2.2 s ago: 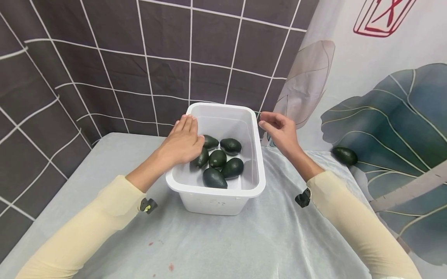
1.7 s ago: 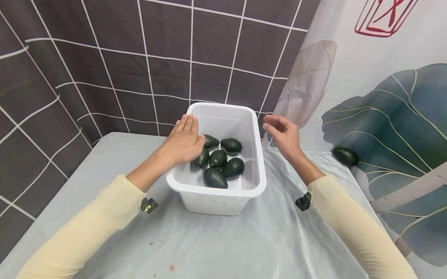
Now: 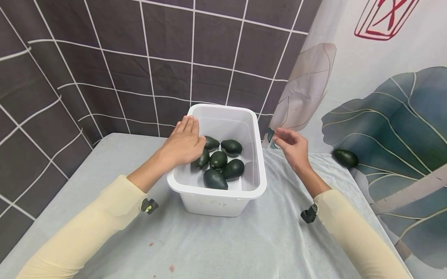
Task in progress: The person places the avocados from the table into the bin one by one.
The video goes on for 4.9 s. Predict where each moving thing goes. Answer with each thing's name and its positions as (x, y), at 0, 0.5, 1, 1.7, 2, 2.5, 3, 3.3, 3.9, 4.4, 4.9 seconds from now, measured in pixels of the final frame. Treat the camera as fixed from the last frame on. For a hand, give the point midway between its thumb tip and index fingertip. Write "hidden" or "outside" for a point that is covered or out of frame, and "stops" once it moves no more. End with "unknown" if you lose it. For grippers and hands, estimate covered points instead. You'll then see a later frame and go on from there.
right hand: (278, 134) (285, 136) (293, 138) (304, 140) (307, 141) (314, 141) (323, 142) (327, 144) (335, 146) (347, 146) (358, 152)

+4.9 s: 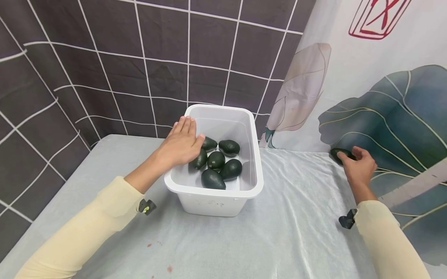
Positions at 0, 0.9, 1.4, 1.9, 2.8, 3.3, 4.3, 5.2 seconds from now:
dark green avocado: (342, 156) (342, 155) (341, 156) (341, 156) (343, 156) (337, 149) (314, 125) (283, 122)
right hand: (355, 150) (357, 158) (356, 158) (353, 158) (354, 158) (348, 151) (325, 128) (293, 125)

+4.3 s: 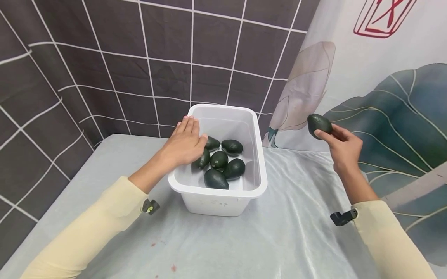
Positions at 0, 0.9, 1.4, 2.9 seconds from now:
dark green avocado: (319, 125) (288, 123) (273, 120) (243, 116)
right hand: (329, 127) (297, 125) (281, 122) (252, 117)

